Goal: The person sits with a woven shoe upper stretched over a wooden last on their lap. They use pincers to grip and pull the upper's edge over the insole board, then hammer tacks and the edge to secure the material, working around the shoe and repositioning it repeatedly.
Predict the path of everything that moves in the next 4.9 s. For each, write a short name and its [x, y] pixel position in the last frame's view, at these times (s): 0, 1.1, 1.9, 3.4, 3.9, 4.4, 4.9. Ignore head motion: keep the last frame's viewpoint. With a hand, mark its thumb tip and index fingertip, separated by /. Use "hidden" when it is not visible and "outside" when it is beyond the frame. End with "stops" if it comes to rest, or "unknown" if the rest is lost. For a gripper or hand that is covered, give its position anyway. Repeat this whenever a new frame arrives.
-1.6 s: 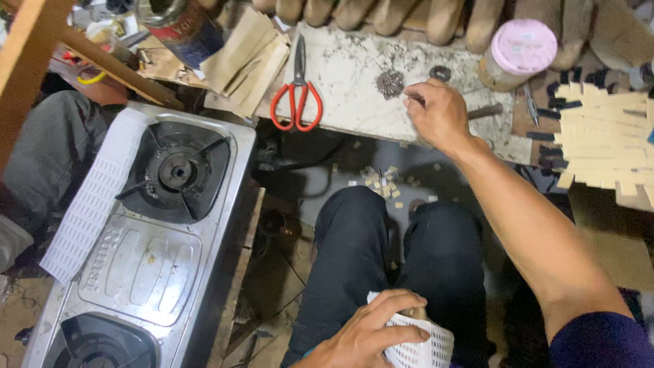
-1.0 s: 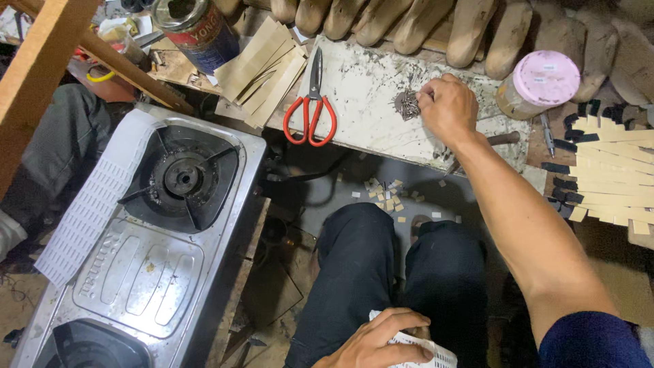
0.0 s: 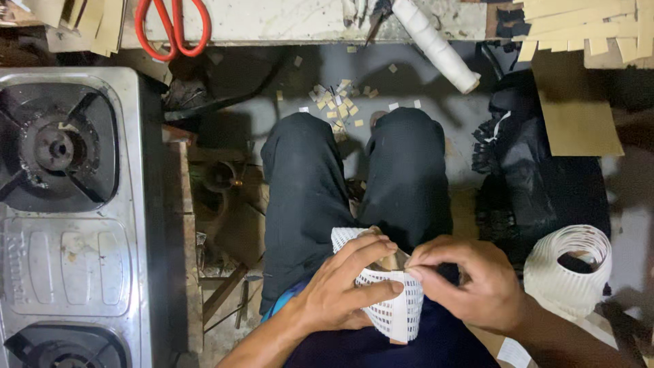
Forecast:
wooden shoe last with white woven upper: [390, 291] [378, 325] [392, 319] [394, 289] [396, 298] [391, 294] [396, 291]
hammer with white wrapped handle: [421, 31] [421, 31] [413, 35] [448, 263] [408, 220] [403, 203] [521, 291]
left hand: [388, 316]/[398, 290] [385, 339]/[393, 318] [397, 342]/[395, 309] [393, 314]/[391, 274] [397, 318]/[406, 284] [392, 316]/[400, 281] [395, 313]/[401, 278]
right hand: [414, 277]/[426, 256] [398, 312]/[402, 310] [421, 71]/[449, 15] [479, 319]/[496, 276] [420, 279]/[434, 230] [410, 264]/[414, 211] [490, 323]/[497, 281]

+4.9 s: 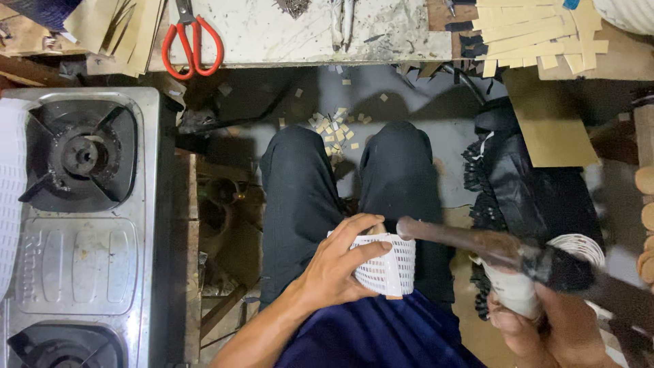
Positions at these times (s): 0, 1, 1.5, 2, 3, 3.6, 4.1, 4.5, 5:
wooden shoe last with white woven upper: [383, 264] [386, 256] [342, 185] [340, 173] [341, 176] [348, 188] [349, 171] [346, 168] [353, 174]
hammer with white wrapped handle: [516, 278] [481, 227] [427, 49] stops
left hand: [384, 290]/[386, 245] [392, 287]/[386, 237] [380, 206]/[402, 187] [387, 238]/[413, 205] [374, 241]/[388, 217] [307, 170]/[292, 157] [303, 162]/[299, 164] [297, 152]/[294, 156] [289, 154]/[288, 163]
right hand: [481, 301]/[486, 260] [482, 265]/[490, 220] [433, 75]/[434, 40] [453, 178]/[450, 156] [452, 272]/[458, 251] [396, 221]/[400, 197] [412, 189]/[406, 165] [406, 188]/[404, 164] [411, 192]/[409, 166]

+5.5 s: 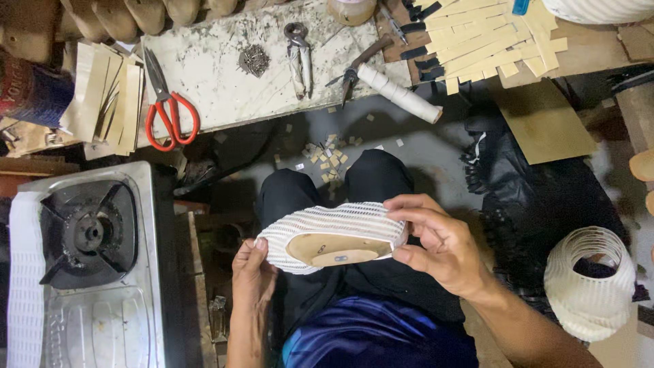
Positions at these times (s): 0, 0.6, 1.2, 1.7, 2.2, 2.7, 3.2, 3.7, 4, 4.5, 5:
wooden shoe last with white woven upper: [332, 238] [359, 214] [368, 208] [341, 262] [312, 250] [305, 239] [322, 249] [327, 266] [335, 277] [341, 285] [350, 295]
pincers with white wrapped handles: [298, 59] [298, 59] [298, 59] [298, 59] [298, 59] [289, 42] [399, 207] [394, 236] [383, 262] [394, 262] [401, 267]
left hand: [262, 230]/[263, 239] [286, 224]/[288, 230] [321, 238]/[326, 235] [328, 236]/[327, 199] [292, 217]/[291, 202] [287, 209]/[285, 196] [311, 217]/[308, 201] [322, 236]/[318, 217] [334, 254]/[330, 233] [339, 257]/[333, 237] [351, 277]/[352, 254]
right hand: [399, 253]/[389, 216] [434, 179]/[421, 155] [349, 246]/[345, 233] [349, 231]/[346, 206] [291, 176]/[296, 163] [258, 41]/[263, 19] [346, 223]/[343, 175] [372, 264]/[361, 249] [372, 274]/[361, 267] [383, 285]/[377, 289] [387, 285]/[403, 298]

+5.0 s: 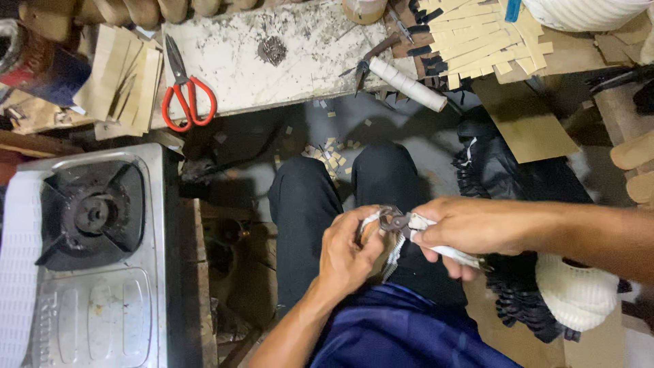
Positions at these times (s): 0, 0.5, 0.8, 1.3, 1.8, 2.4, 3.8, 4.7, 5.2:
wooden shoe last with white woven upper: [377, 250] [361, 237] [366, 242] [359, 244] [358, 236] [362, 228] [341, 196] [382, 251] [386, 256]
pincers with white wrapped handles: [421, 231] [394, 223] [403, 224] [394, 229] [382, 212] [437, 240] [436, 280] stops
left hand: [378, 234]/[378, 211] [358, 219]/[365, 189] [363, 223]/[373, 200] [350, 210]/[354, 201] [348, 221]/[351, 189] [348, 214]/[352, 183] [310, 195]/[314, 181] [352, 238]/[363, 215] [349, 229]/[350, 229]
right hand: [413, 239]/[428, 252] [383, 230]/[390, 240] [393, 236]/[417, 251] [388, 236]/[395, 250] [388, 229]/[392, 223] [414, 240]/[410, 236] [384, 231]/[386, 201] [408, 226]/[401, 215] [420, 224]/[417, 223]

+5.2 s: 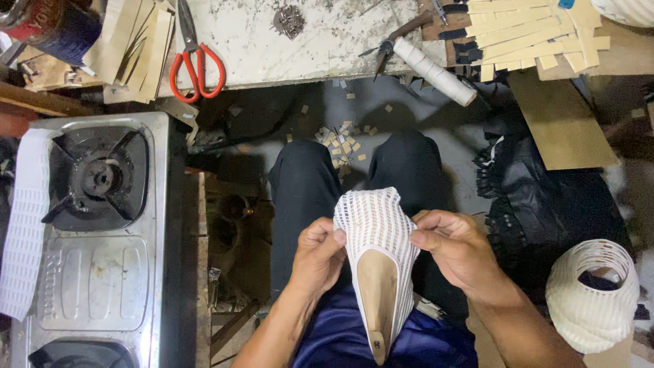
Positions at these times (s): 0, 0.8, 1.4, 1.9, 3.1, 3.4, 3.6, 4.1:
wooden shoe last with white woven upper: [376, 266] [367, 232] [353, 185] [351, 190] [335, 204] [331, 206] [331, 204] [341, 185]
pincers with white wrapped handles: [427, 308] [427, 308] [396, 298] [405, 251] [418, 194] [411, 188] [412, 186] [392, 186]
left hand: [341, 233]/[342, 232] [329, 212]/[378, 203] [384, 202]/[378, 177] [379, 207]/[372, 184] [381, 218]/[375, 202] [380, 218]/[376, 204] [379, 215]/[376, 202] [363, 198]/[367, 184]
right hand: [418, 237]/[415, 236] [420, 223]/[414, 213] [400, 304]/[400, 282] [413, 259]/[413, 223] [430, 193]/[426, 194] [426, 189]/[421, 187] [425, 192]/[425, 192] [396, 192]/[404, 189]

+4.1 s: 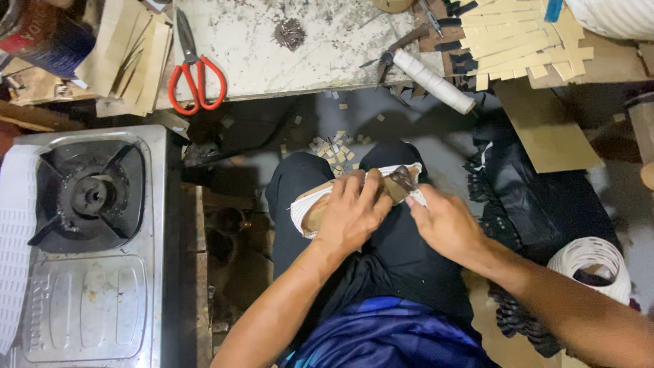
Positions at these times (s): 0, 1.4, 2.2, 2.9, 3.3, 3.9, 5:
wooden shoe last with white woven upper: [355, 196] [361, 194] [360, 162] [349, 187] [352, 196] [350, 187] [359, 175]
pincers with white wrapped handles: [415, 195] [459, 196] [448, 216] [348, 250] [359, 259] [350, 242] [358, 232]
left hand: [378, 208]/[381, 194] [389, 211]/[383, 194] [339, 158]/[316, 133] [318, 234]/[313, 219] [329, 251]/[324, 236] [322, 237]/[324, 212] [326, 219]/[327, 192]
right hand: [409, 201]/[416, 198] [440, 191]/[434, 189] [435, 219]/[422, 215] [350, 252]/[342, 243] [368, 267]/[358, 237] [362, 250]/[361, 233] [356, 231]/[352, 214]

